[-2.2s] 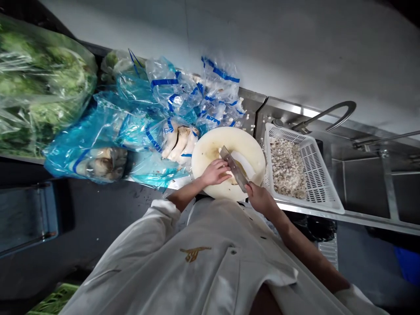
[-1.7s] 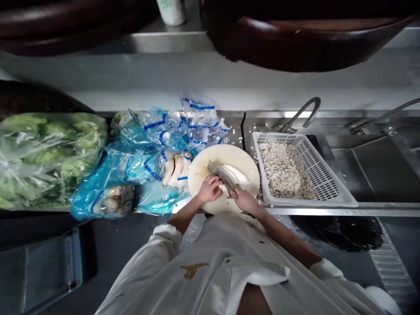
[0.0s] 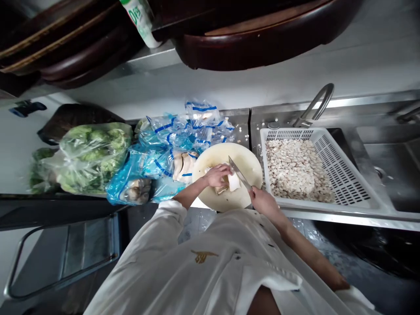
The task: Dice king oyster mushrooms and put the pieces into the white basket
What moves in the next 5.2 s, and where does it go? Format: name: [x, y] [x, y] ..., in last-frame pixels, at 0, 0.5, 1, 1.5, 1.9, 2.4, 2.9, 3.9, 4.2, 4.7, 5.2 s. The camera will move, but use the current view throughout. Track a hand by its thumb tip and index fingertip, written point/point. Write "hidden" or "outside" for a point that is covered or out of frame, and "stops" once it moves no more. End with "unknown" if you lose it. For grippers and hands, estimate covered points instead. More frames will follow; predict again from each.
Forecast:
steel cleaver: [239, 173] [232, 170] [228, 169] [228, 170] [226, 167] [220, 174] [216, 172] [213, 174] [215, 176] [220, 165] [234, 166]
cut king oyster mushroom: [228, 181] [226, 183] [225, 183] [225, 182] [223, 179] [222, 180] [220, 180] [219, 178] [221, 176] [214, 175] [223, 174]
left hand: [229, 184]/[232, 175] [229, 182]/[232, 174] [226, 180]/[229, 175] [224, 179]/[226, 176] [221, 179]/[224, 176] [217, 187]/[219, 178] [215, 188]/[218, 180] [210, 183]/[215, 181] [207, 179]/[211, 176] [207, 175]/[210, 172] [214, 173]/[210, 165]
right hand: [250, 191]/[252, 194] [241, 185]/[244, 189] [238, 186]/[240, 188] [236, 185]/[239, 189] [236, 182]/[237, 186] [229, 188]/[231, 192] [224, 188]/[228, 191] [220, 190]/[226, 193] [223, 192]/[229, 195] [226, 183]/[227, 191] [242, 185]/[242, 189]

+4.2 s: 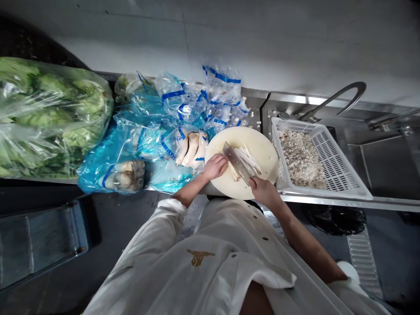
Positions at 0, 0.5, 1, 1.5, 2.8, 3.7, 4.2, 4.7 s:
steel cleaver: [236, 163] [246, 152] [260, 154] [267, 160] [252, 149] [245, 146] [240, 147] [238, 147]
cut king oyster mushroom: [243, 164] [238, 162] [246, 161] hidden [240, 157] [238, 158] stops
left hand: [227, 166]/[230, 163] [231, 162]/[232, 158] [238, 159]/[232, 151] unknown
right hand: [249, 180]/[251, 184] [253, 171]/[252, 179] [268, 174]/[265, 178] [271, 179]/[267, 181] [263, 164]/[261, 168] [256, 162]/[254, 165] [253, 164]/[251, 167] [248, 164]/[248, 168]

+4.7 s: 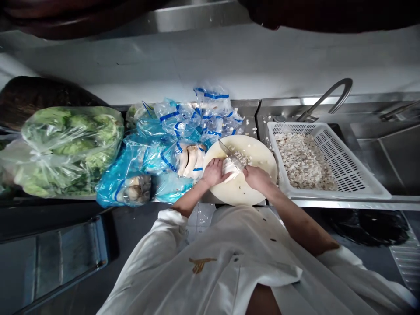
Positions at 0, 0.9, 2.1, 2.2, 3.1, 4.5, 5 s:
steel cleaver: [231, 156] [225, 162] [225, 162] [224, 166] [222, 167] [224, 174] [221, 172]
left hand: [232, 174]/[225, 162] [224, 176]/[225, 171] [224, 184]/[224, 179] [223, 186]/[224, 180] [220, 184]/[219, 178] [215, 177]/[219, 177] [215, 182]/[217, 179]
right hand: [242, 171]/[244, 174] [238, 177]/[241, 180] [236, 181]/[239, 183] [235, 183]/[238, 185] [234, 183]/[235, 185] [237, 189]/[239, 192] [235, 190]/[237, 193]

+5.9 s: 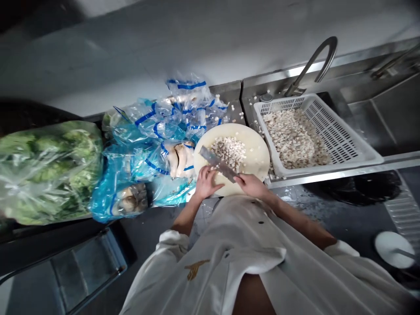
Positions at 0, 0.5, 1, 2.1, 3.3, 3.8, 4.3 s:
steel cleaver: [217, 164] [249, 159] [245, 179] hidden hidden hidden [335, 131]
cut king oyster mushroom: [228, 153] [225, 149] [230, 148] [231, 148] hidden [240, 142] [228, 166]
left hand: [224, 184]/[217, 171] [248, 175]/[247, 160] [241, 161]/[240, 155] [252, 172]/[249, 165] unknown
right hand: [237, 178]/[238, 182] [261, 178]/[262, 182] [249, 185]/[254, 189] unknown

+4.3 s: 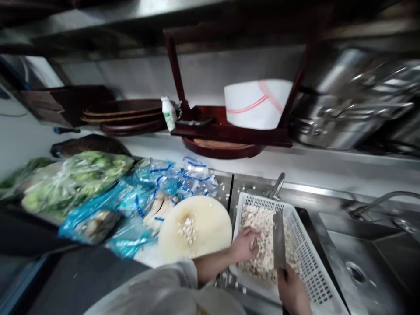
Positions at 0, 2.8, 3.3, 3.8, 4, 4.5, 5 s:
steel cleaver: [279, 240] [202, 226] [202, 225] [203, 228] [200, 226] [197, 223] [196, 223]
right hand: [276, 263]/[276, 269] [203, 249]/[203, 251] [206, 246]/[208, 255] [210, 252]/[211, 259] [205, 250]/[209, 258] [201, 240]/[205, 249] [199, 243]/[203, 250]

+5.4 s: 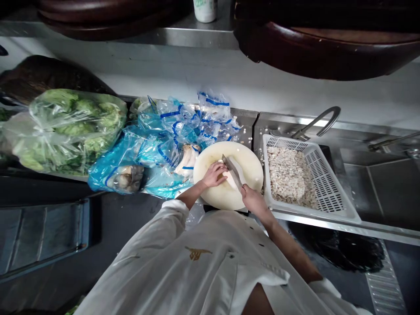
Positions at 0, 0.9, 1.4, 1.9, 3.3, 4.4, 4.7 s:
steel cleaver: [232, 171] [227, 170] [230, 170] [228, 173] [244, 165] [248, 175] [243, 175]
large king oyster mushroom: [230, 175] [230, 172] [230, 174] [231, 173] [238, 170] [225, 175] [227, 176]
left hand: [226, 177]/[228, 171] [225, 177]/[226, 171] [223, 174]/[224, 170] [222, 174]/[223, 170] [213, 172]/[209, 171] [231, 166]/[233, 163] [230, 170]/[231, 166]
right hand: [240, 188]/[242, 190] [236, 187]/[238, 189] [238, 187]/[239, 191] [233, 186]/[233, 188] [251, 190]/[250, 191] [251, 193]/[250, 196] [250, 190]/[250, 195]

